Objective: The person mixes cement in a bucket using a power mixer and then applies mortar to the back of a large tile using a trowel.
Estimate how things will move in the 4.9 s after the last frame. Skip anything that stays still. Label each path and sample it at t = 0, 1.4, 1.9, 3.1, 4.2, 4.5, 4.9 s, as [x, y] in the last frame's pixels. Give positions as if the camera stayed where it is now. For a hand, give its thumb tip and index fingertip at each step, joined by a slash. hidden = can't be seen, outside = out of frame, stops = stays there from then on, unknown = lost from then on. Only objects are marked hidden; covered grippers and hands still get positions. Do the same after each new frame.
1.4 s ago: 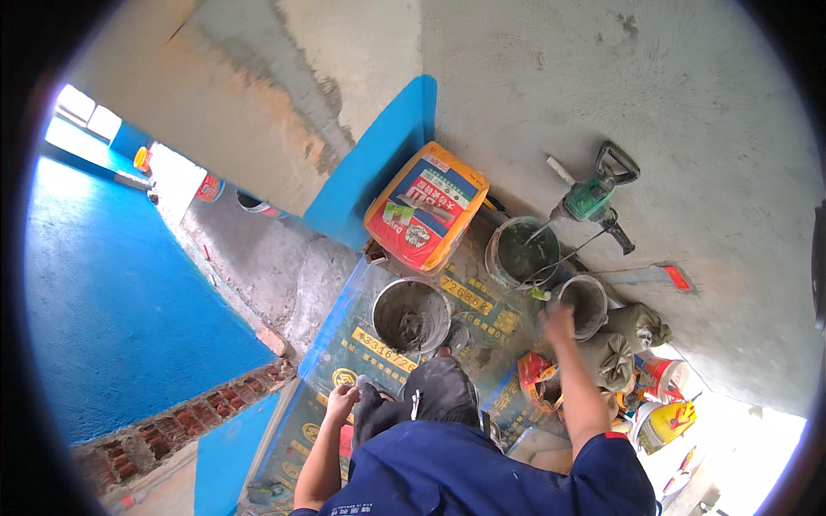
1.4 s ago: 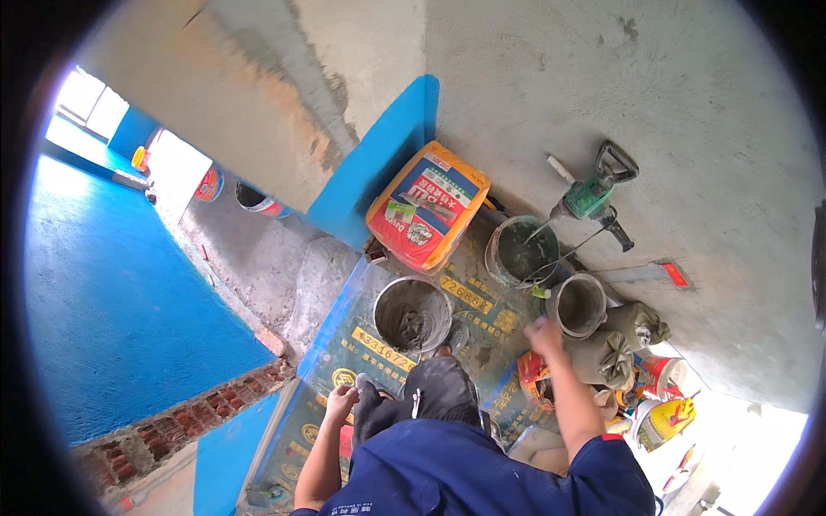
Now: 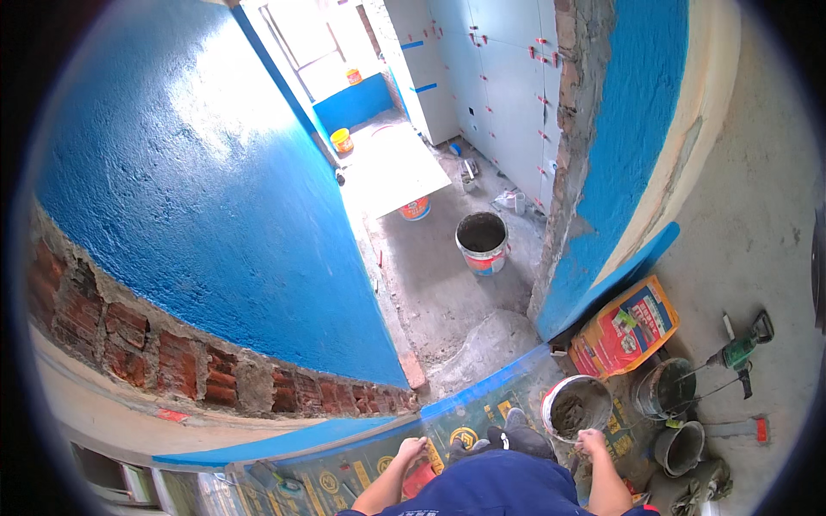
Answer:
green-handled trowel: [672, 422] [672, 422] [672, 422] [584, 427] [487, 201] [485, 227] [482, 257]
left hand: [429, 438]/[429, 445] [449, 478]/[448, 479] outside/[472, 515] [403, 472]/[405, 474] [388, 339]/[390, 342] [363, 292]/[365, 294] [354, 254]/[356, 255]
right hand: [580, 432]/[580, 436] [647, 454]/[651, 458] [661, 425]/[664, 429] [600, 442]/[598, 443] [472, 223]/[477, 225] [478, 232]/[480, 240] [482, 256]/[478, 268]

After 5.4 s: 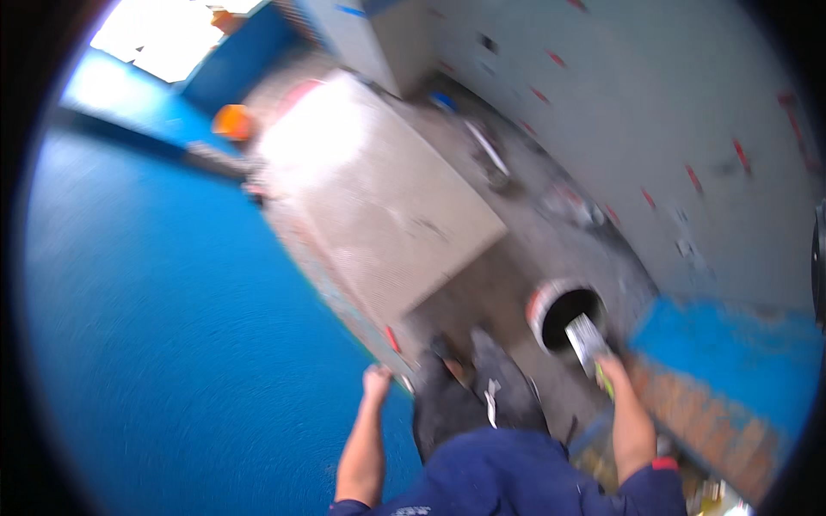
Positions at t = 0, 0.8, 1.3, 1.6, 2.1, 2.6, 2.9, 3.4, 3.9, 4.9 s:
green-handled trowel: [590, 351] [590, 333] [571, 338] [570, 329] [580, 325] [480, 224] [378, 157] [517, 218] [598, 310] [581, 334]
left hand: [387, 370]/[387, 373] [378, 255]/[366, 246] [381, 252]/[370, 243] [383, 252]/[371, 243] [386, 252]/[374, 243] [395, 251]/[380, 244] [400, 248]/[384, 240] [398, 248]/[385, 242] [387, 249]/[374, 242] [381, 250]/[368, 242]
right hand: [596, 354]/[595, 364] [583, 325]/[586, 329] [576, 320]/[568, 327] [574, 321]/[568, 328] [586, 337]/[580, 343] [497, 237]/[501, 246] [386, 172]/[404, 178] [539, 245]/[533, 257] [596, 321]/[601, 321] [578, 339]/[580, 339]

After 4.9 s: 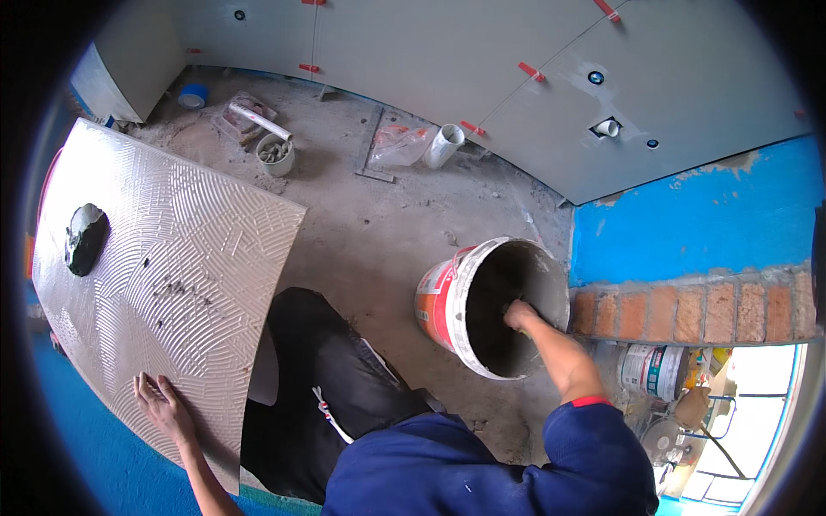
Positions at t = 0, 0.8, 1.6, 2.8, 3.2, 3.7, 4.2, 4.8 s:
green-handled trowel: [514, 310] [502, 306] [263, 249] [529, 297] [513, 316] [485, 315] [498, 307] [451, 281]
left hand: [156, 381]/[139, 377] [157, 381]/[139, 376] [160, 378]/[144, 375] [151, 387]/[135, 383] [148, 391]/[132, 386] [146, 391]/[131, 385] [147, 387]/[134, 381] [151, 397]/[146, 387]
right hand: [511, 318]/[513, 315] [496, 327]/[501, 330] [307, 308]/[324, 305] [535, 307]/[546, 311] [497, 314]/[509, 316] [480, 311]/[491, 317] [513, 313]/[517, 325] [501, 301]/[497, 315]

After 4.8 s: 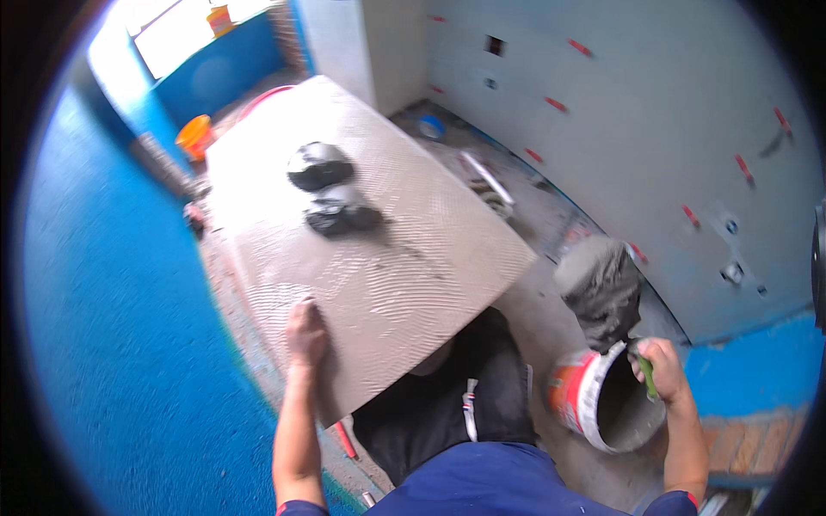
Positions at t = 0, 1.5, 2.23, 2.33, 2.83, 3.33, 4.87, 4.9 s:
green-handled trowel: [617, 325] [607, 392] [607, 384] [612, 384] [648, 376] [421, 225] [605, 431] [604, 431]
left hand: [310, 312]/[311, 303] [285, 312]/[286, 306] [289, 312]/[290, 307] [290, 312]/[292, 306] [299, 319]/[300, 309] [300, 313]/[295, 301] [271, 316]/[266, 305] [272, 315]/[267, 304]
right hand: [642, 344]/[635, 357] [605, 385]/[608, 391] [610, 391]/[605, 405] [618, 396]/[612, 408] [664, 387]/[659, 400] [437, 262]/[458, 256] [596, 426]/[596, 429] [595, 424]/[594, 426]

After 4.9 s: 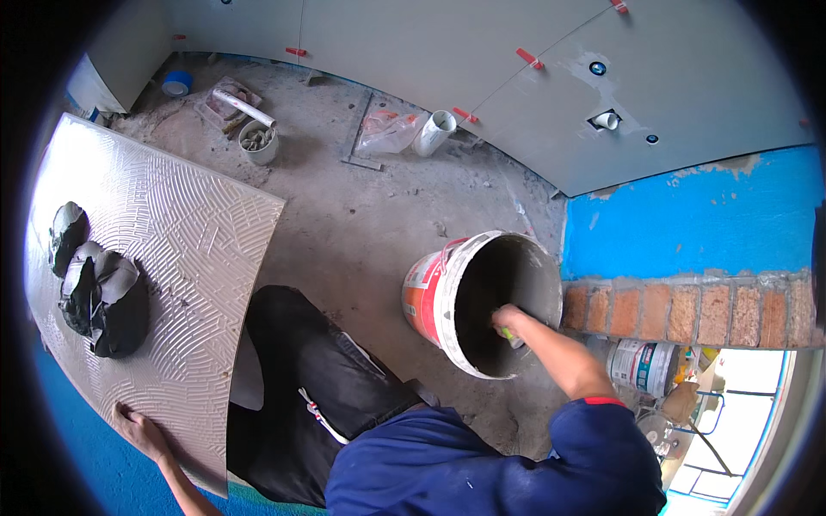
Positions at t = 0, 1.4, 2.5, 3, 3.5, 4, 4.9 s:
green-handled trowel: [503, 330] [544, 322] [66, 299] [557, 301] [509, 299] [491, 311] [505, 309]
right hand: [490, 325]/[489, 328] [542, 344]/[548, 351] [148, 395]/[175, 380] [580, 328]/[588, 335] [496, 313]/[503, 311] [478, 308]/[492, 308] [527, 312]/[528, 314]

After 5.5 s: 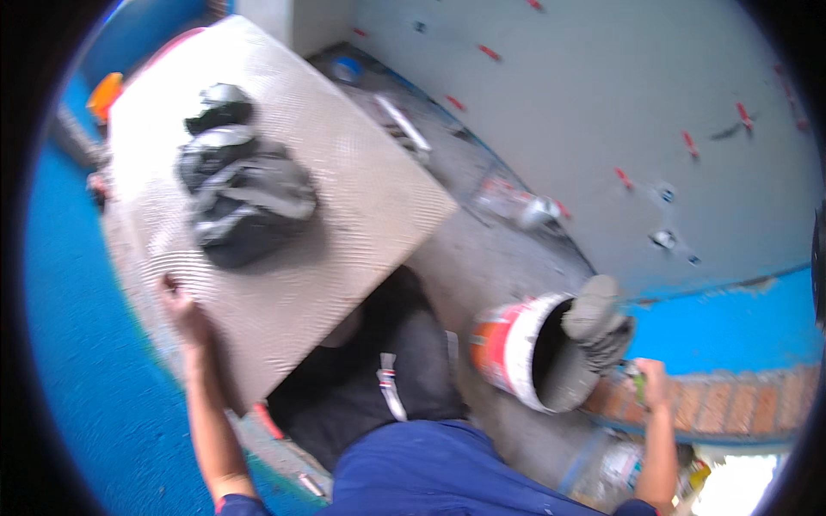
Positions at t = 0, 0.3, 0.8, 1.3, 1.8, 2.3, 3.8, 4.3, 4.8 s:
green-handled trowel: [613, 355] [496, 187] outside [623, 333] [548, 354] [522, 354] [574, 352] [568, 251] outside
left hand: [177, 287]/[169, 271] [184, 289]/[173, 272] [187, 287]/[177, 272] [169, 293]/[158, 276] [162, 270]/[151, 256] [160, 277]/[151, 266] [172, 282]/[162, 266] [186, 286]/[172, 267] [196, 281]/[181, 264]
right hand: [638, 362]/[628, 371] [554, 246]/[548, 232] [230, 38]/[266, 60] [619, 363]/[626, 377] [536, 357]/[536, 358] [520, 346]/[524, 354] [590, 361]/[581, 371] [605, 277]/[593, 288] [198, 47]/[231, 61]

